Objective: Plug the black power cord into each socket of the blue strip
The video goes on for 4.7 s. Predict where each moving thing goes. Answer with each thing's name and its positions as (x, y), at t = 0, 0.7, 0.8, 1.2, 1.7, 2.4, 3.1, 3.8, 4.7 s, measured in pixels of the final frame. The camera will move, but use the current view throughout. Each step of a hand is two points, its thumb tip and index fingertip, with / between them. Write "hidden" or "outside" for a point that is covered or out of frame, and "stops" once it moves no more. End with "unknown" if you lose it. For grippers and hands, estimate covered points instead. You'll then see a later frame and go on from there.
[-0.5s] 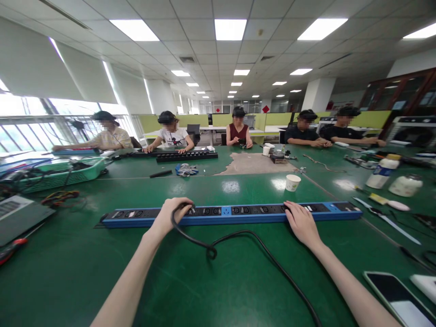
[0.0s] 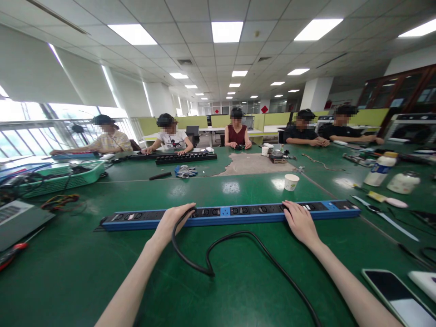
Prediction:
black power cord with plug: (209, 250) (211, 248) (211, 247) (209, 255) (209, 258) (209, 257) (216, 256) (239, 248) (252, 249)
left hand: (194, 211)/(198, 206) (191, 204)/(192, 201) (191, 203)/(192, 199) (196, 214)/(200, 208) (195, 217)/(198, 212) (190, 214)/(198, 212) (197, 212)/(197, 210) (225, 205)/(223, 204) (227, 205)/(224, 202)

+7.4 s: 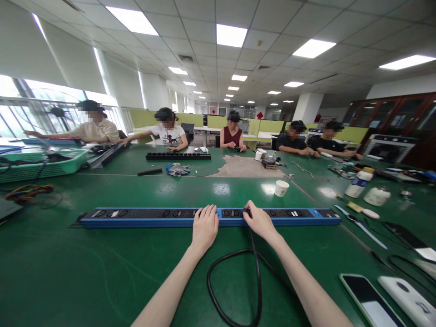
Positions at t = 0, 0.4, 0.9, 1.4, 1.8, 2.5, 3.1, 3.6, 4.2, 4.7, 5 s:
black power cord with plug: (219, 261) (224, 258) (225, 257) (221, 248) (224, 243) stops
right hand: (246, 213)/(246, 211) (273, 189)/(269, 187) (276, 214)/(266, 207) (268, 202)/(273, 206) (268, 201)/(272, 208) (261, 201)/(265, 206) (264, 201)/(261, 206) (266, 206)/(263, 208) stops

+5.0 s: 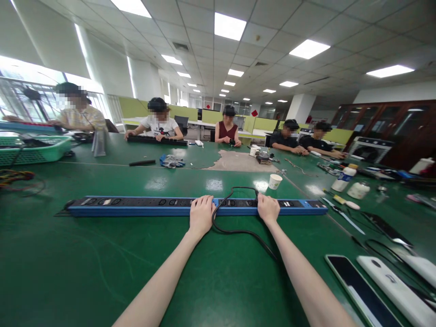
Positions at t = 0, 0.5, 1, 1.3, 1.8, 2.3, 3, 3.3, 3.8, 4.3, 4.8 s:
black power cord with plug: (223, 232) (222, 231) (231, 222) (232, 222) (242, 225) (239, 225) (232, 230) (232, 230) (234, 230) (245, 223) (244, 224)
right hand: (261, 194)/(259, 199) (256, 197)/(259, 200) (273, 188)/(268, 188) (282, 185)/(279, 184) (299, 190)/(291, 186) (287, 202)/(287, 196) (282, 203)/(281, 200) (284, 198)/(282, 201) (288, 193)/(288, 193) (309, 198)/(310, 198) (304, 201)/(304, 200)

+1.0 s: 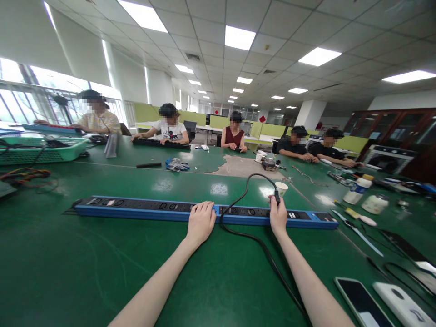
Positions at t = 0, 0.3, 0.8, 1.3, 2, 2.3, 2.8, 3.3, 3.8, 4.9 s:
black power cord with plug: (230, 232) (231, 232) (241, 236) (239, 236) (231, 241) (231, 241) (233, 241) (246, 234) (245, 235) (253, 231)
right hand: (275, 198)/(271, 197) (285, 195)/(282, 193) (304, 202)/(295, 197) (291, 214)/(291, 207) (286, 214)/(285, 211) (287, 210)/(286, 212) (292, 204)/(293, 204) (316, 211)/(317, 210) (310, 214)/(310, 212) (320, 213)/(318, 211)

